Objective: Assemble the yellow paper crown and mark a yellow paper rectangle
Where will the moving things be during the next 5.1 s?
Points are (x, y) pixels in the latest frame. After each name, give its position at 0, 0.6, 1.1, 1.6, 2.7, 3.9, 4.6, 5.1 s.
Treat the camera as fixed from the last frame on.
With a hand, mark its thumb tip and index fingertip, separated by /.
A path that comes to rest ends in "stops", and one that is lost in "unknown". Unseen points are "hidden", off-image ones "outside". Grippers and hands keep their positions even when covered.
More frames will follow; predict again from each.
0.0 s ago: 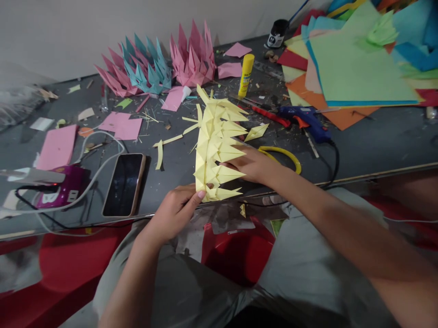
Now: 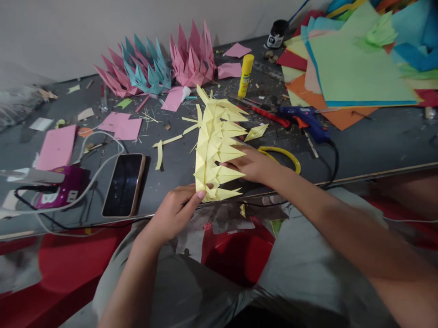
yellow paper crown: (219, 149) (221, 152) (222, 152) (223, 152) (213, 157) (180, 159) (176, 130) (209, 142)
folded yellow paper diamond: (257, 132) (257, 132) (257, 132) (257, 132) (257, 132) (240, 148) (232, 173) (244, 162)
left hand: (205, 192)/(203, 211) (204, 194)/(194, 213) (206, 194)/(195, 214) (207, 196)/(199, 214) (200, 191)/(197, 191) (165, 192)/(161, 192) (167, 161)/(153, 164) (183, 178)/(187, 179)
right hand: (222, 164)/(217, 164) (225, 163)/(215, 148) (221, 167)/(216, 165) (222, 164)/(217, 161) (225, 175)/(228, 179) (248, 152)/(245, 154) (239, 173)/(226, 174) (243, 164)/(235, 158)

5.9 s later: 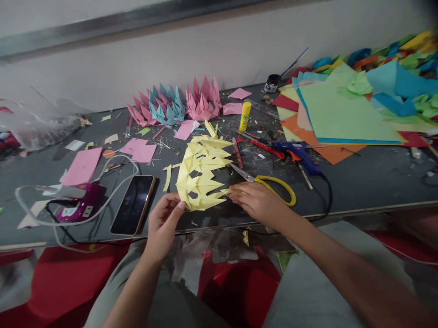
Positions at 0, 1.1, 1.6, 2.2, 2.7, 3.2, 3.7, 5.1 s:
folded yellow paper diamond: (229, 191) (236, 198) stops
blue hot glue gun: (298, 153) (297, 149) (314, 135) (243, 161) (228, 166) (228, 167) (233, 167) (319, 132)
right hand: (237, 199)/(229, 198) (295, 157)/(296, 157) (314, 147)/(314, 152) (244, 177)/(248, 162) (236, 178)/(237, 164) (241, 177)/(236, 163) (247, 178)/(242, 163) (320, 140)/(322, 137)

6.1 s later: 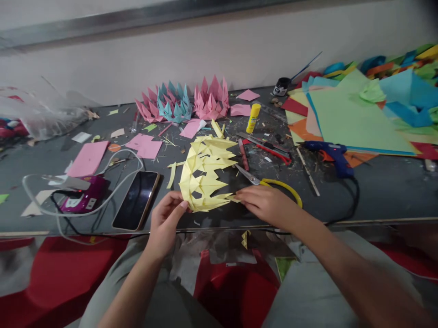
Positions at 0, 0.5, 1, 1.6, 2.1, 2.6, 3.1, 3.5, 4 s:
folded yellow paper diamond: (235, 198) (225, 174) (215, 177) hidden hidden hidden hidden hidden hidden
left hand: (185, 203)/(186, 204) (184, 203)/(185, 204) (185, 201)/(185, 201) (186, 202)/(184, 200) (186, 201)/(184, 201) (185, 201)/(183, 200) (184, 201)/(183, 199) (184, 200)/(183, 199) (184, 200)/(181, 196)
right hand: (244, 200)/(233, 201) (233, 175)/(224, 173) (223, 181)/(210, 178) (221, 187)/(214, 188) (223, 189)/(215, 190) (223, 188)/(215, 190) (224, 189)/(214, 188) (224, 189)/(215, 187) (215, 187)/(210, 183)

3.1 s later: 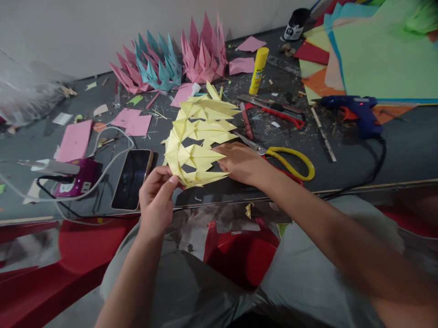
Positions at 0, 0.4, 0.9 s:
right hand: (222, 163)/(212, 162) (223, 162)/(213, 161) (213, 161)/(207, 157)

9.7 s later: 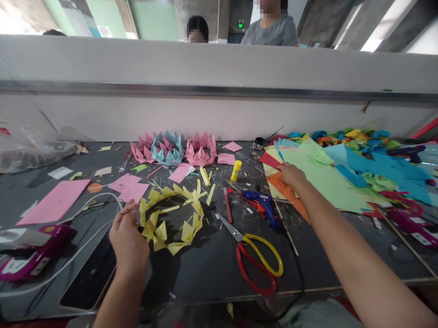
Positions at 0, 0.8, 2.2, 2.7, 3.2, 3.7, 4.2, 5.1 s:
blue hot glue gun: (261, 204) (261, 204) (261, 204) (261, 204) (261, 204) (261, 204) (258, 204) (289, 182)
yellow paper sheet: hidden (276, 156) (301, 141) (285, 173) (261, 220) (223, 297) (221, 283) (242, 247)
right hand: (280, 177)/(278, 169) (275, 161)/(278, 158) (289, 136)/(291, 134) unknown

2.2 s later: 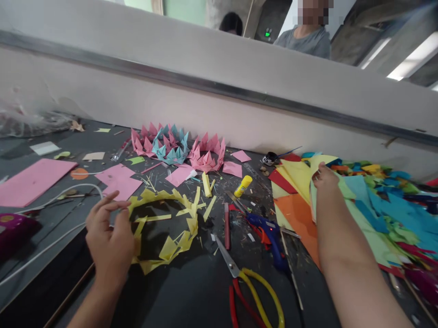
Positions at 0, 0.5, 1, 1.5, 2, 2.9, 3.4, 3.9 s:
yellow paper crown: (163, 229) (157, 227) (154, 233) (158, 228) stops
blue hot glue gun: (267, 234) (267, 234) (267, 234) (267, 234) (264, 233) (305, 214) (306, 202) (256, 179)
yellow paper sheet: (319, 166) (298, 199) (265, 251) outside (205, 319) (237, 280) stops
yellow glue stick: (243, 186) (243, 186) (243, 186) (243, 186) (243, 186) (243, 186) (246, 169) (243, 178)
left hand: (131, 209)/(132, 208) (181, 242)/(178, 232) (156, 251)/(158, 238) outside/(132, 311) outside/(140, 320) (242, 211)/(236, 203) (244, 181)/(239, 174) (252, 209)/(247, 202)

